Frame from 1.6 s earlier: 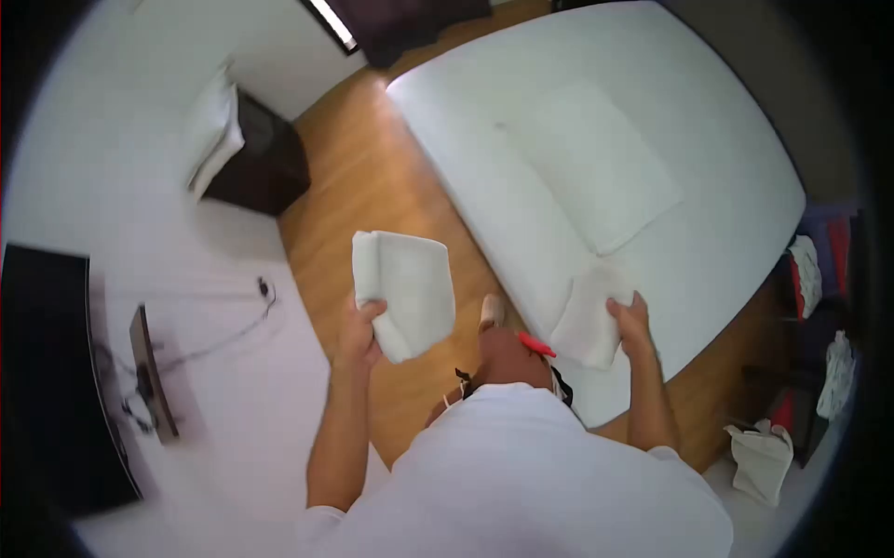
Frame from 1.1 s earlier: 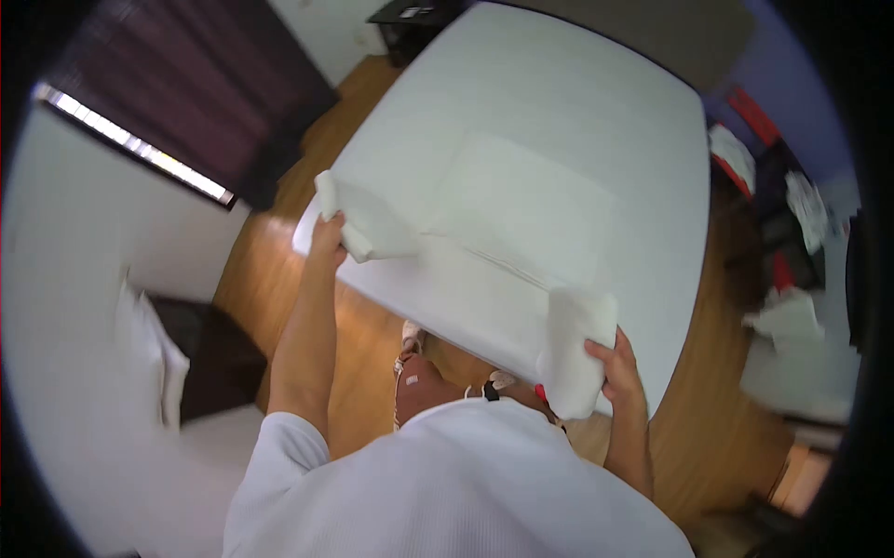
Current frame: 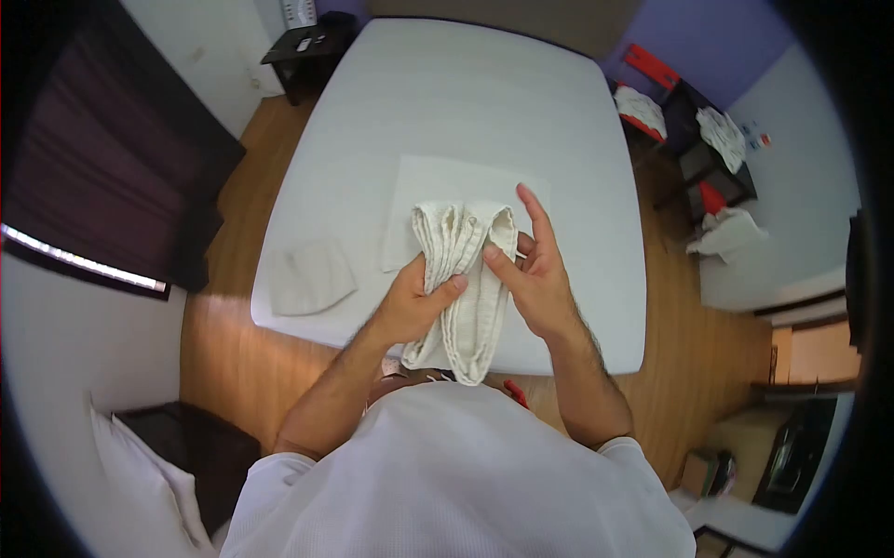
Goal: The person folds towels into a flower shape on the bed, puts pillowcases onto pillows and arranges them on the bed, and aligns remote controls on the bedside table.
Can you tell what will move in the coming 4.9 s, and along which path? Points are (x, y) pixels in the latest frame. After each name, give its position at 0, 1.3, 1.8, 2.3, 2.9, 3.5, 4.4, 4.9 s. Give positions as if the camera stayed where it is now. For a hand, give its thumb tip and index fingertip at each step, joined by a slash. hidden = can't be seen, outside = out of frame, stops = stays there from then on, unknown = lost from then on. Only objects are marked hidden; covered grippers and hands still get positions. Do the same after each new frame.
white bath towel: (461, 282) (570, 48) (503, 121) (514, 126) (467, 225) (461, 229) (462, 230) (465, 220)
left hand: (461, 280)/(466, 254) (168, 28)/(173, 25) outside (265, 128)/(269, 129) (392, 244)/(391, 242) (456, 228)/(457, 221) (394, 159)/(391, 157) (446, 220)/(454, 215)
right hand: (493, 248)/(503, 212) (785, 171)/(781, 166) (694, 89)/(690, 89) (684, 208)/(681, 203) (551, 273)/(547, 269) (474, 237)/(472, 230) (537, 196)/(546, 188) (491, 218)/(488, 207)

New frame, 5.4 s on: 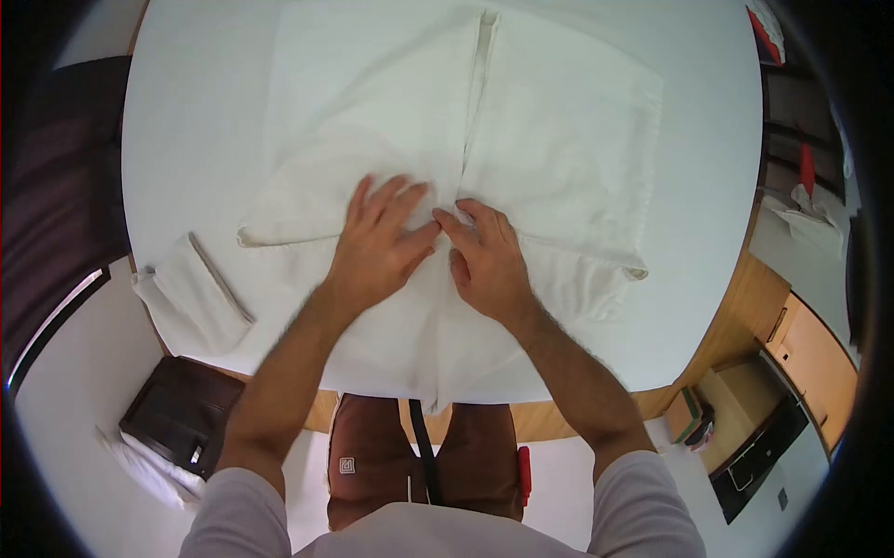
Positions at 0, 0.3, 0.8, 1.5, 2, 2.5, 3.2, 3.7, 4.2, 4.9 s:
white bath towel: (450, 216) (436, 221) (438, 210) (452, 206) (258, 431) (478, 142) (470, 159) (484, 175) (479, 156) (487, 139)
left hand: (418, 237)/(428, 218) (340, 325)/(328, 320) (364, 263)/(398, 235) (370, 245)/(401, 214) (452, 282)/(438, 228) (599, 233)/(560, 175) (321, 233)/(312, 233) (328, 241)/(307, 232) (333, 6)/(341, 27) outside
right hand: (465, 243)/(445, 215) (439, 238)/(436, 212) (460, 238)/(441, 214) (445, 223)/(447, 202) (404, 529)/(306, 421) (573, 169)/(552, 152) (491, 250)/(510, 222) (585, 301)/(597, 281) (625, 79)/(616, 91) (667, 51)/(660, 54)

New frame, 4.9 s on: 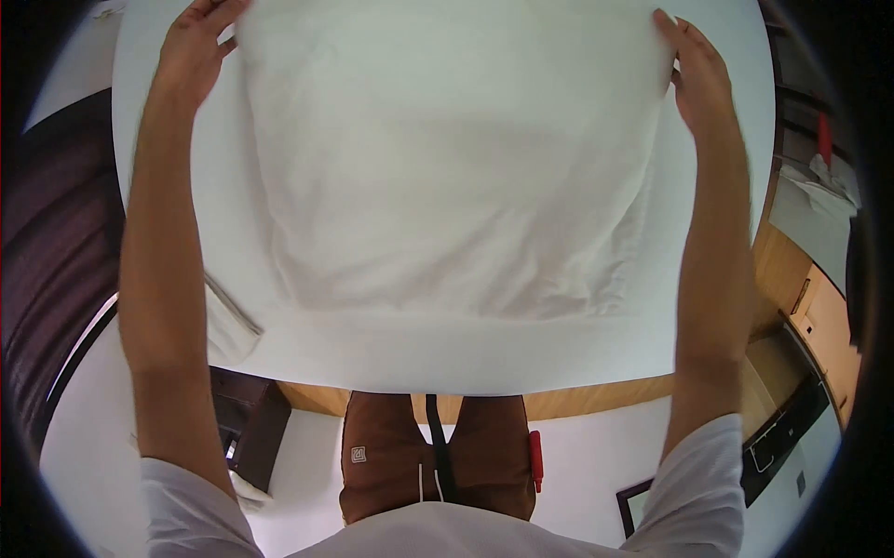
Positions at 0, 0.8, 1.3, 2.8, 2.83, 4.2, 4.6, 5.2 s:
white bath towel: (450, 146) (450, 179) (451, 188) (451, 181) (450, 179) (462, 179) (440, 175) (467, 171)
left hand: outside (303, 270)/(271, 253) (308, 293)/(304, 282) (448, 188)/(449, 152) (449, 189)/(451, 152) (450, 184)/(457, 145) (267, 160)/(269, 151) (450, 155)/(435, 113)
right hand: (656, 17)/(650, 21) (566, 292)/(598, 275) (607, 307)/(600, 297) (505, 195)/(496, 179) (540, 189)/(532, 175) (519, 201)/(530, 164) (447, 174)/(446, 159) (450, 188)/(468, 147)

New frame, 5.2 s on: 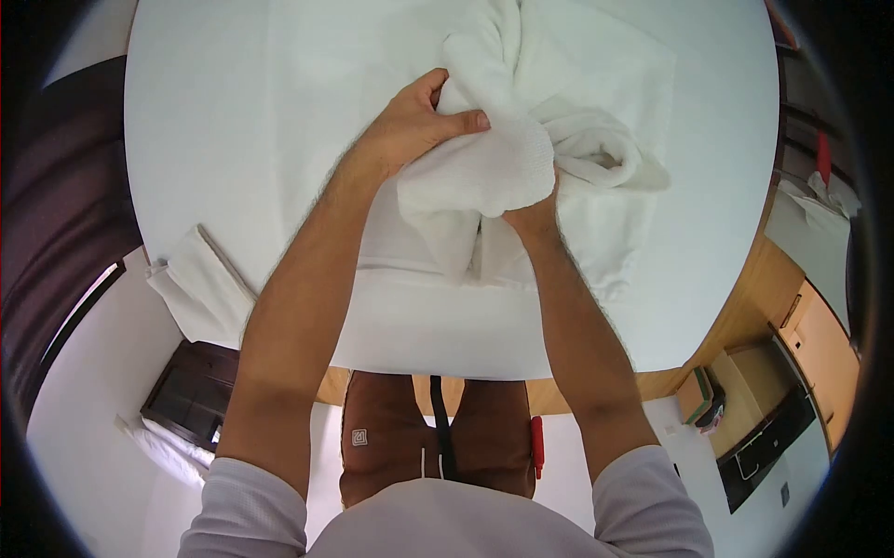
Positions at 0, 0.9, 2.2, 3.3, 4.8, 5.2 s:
white bath towel: (503, 146) (474, 134) (471, 131) (472, 127) (471, 140) (468, 140)
left hand: (493, 127)/(475, 90) (380, 25)/(352, 16) outside (466, 179)/(459, 152) (456, 312)/(456, 318) (454, 326)/(445, 330)
right hand: (483, 161)/(504, 124) (478, 145)/(481, 132) (477, 146)/(484, 134) (477, 130)/(480, 129) (472, 139)/(478, 127) (470, 147)/(476, 130)

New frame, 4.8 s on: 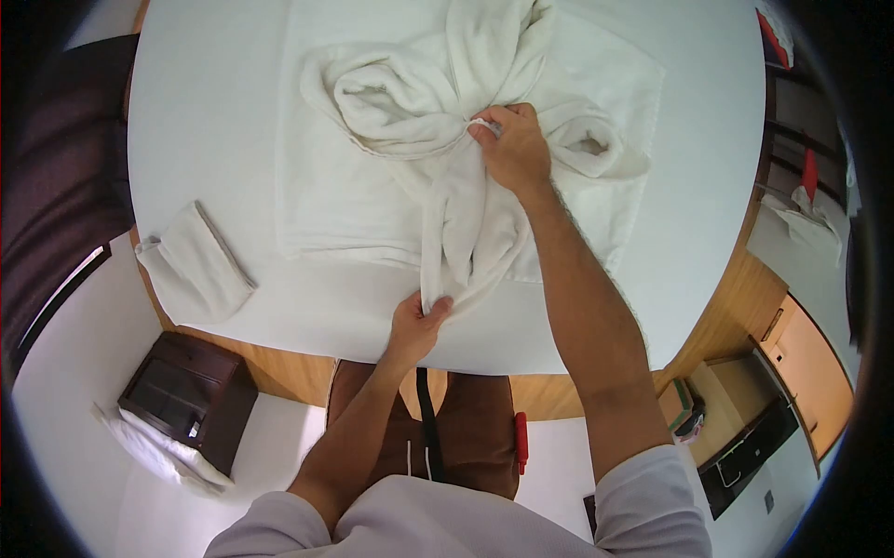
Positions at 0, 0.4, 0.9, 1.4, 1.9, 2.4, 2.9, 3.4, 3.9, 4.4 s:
white bath towel: (472, 133) (469, 132) (509, 121) stops
white bath towel: (196, 266) (196, 266) (187, 259) (179, 481) outside outside outside outside outside outside
left hand: (450, 295)/(449, 303) (446, 311)/(436, 316) (247, 275)/(216, 261) (161, 467)/(146, 430) outside outside outside outside outside outside
right hand: (475, 129)/(481, 119) (473, 136)/(479, 120) (528, 311)/(543, 287) (326, 506)/(323, 465) outside outside outside outside (509, 508)/(515, 502) outside

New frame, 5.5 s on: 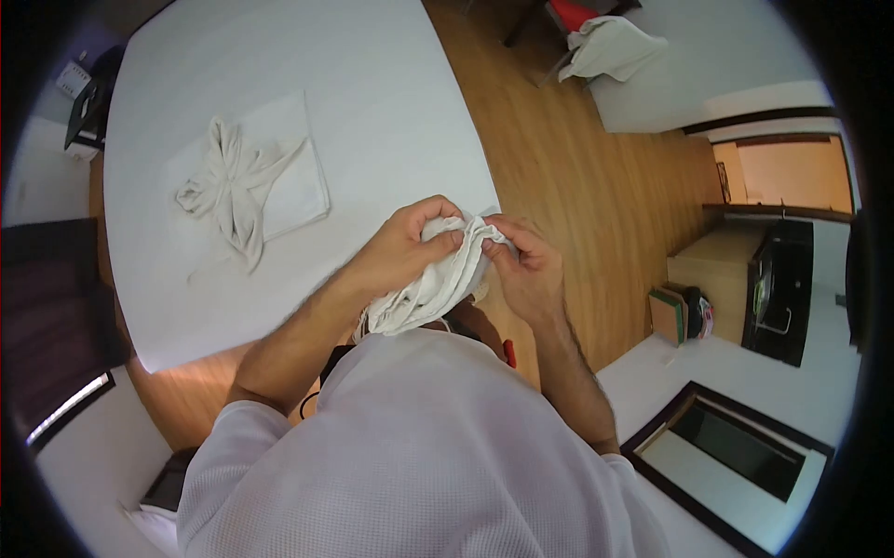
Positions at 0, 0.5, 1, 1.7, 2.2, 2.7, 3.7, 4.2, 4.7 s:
white bath towel: (436, 279) (539, 237) (520, 232) (614, 297) (399, 175) (471, 244) (361, 256) (379, 229) (362, 210)
left hand: (463, 238)/(466, 229) (544, 195)/(542, 188) (380, 238)/(374, 236) unknown
right hand: (489, 241)/(486, 220) (558, 193)/(550, 179) (625, 165)/(625, 163) (777, 88)/(760, 66) outside/(582, 1) (676, 134)/(663, 129) (292, 214)/(297, 214) (414, 120)/(429, 123) (433, 76)/(435, 78)

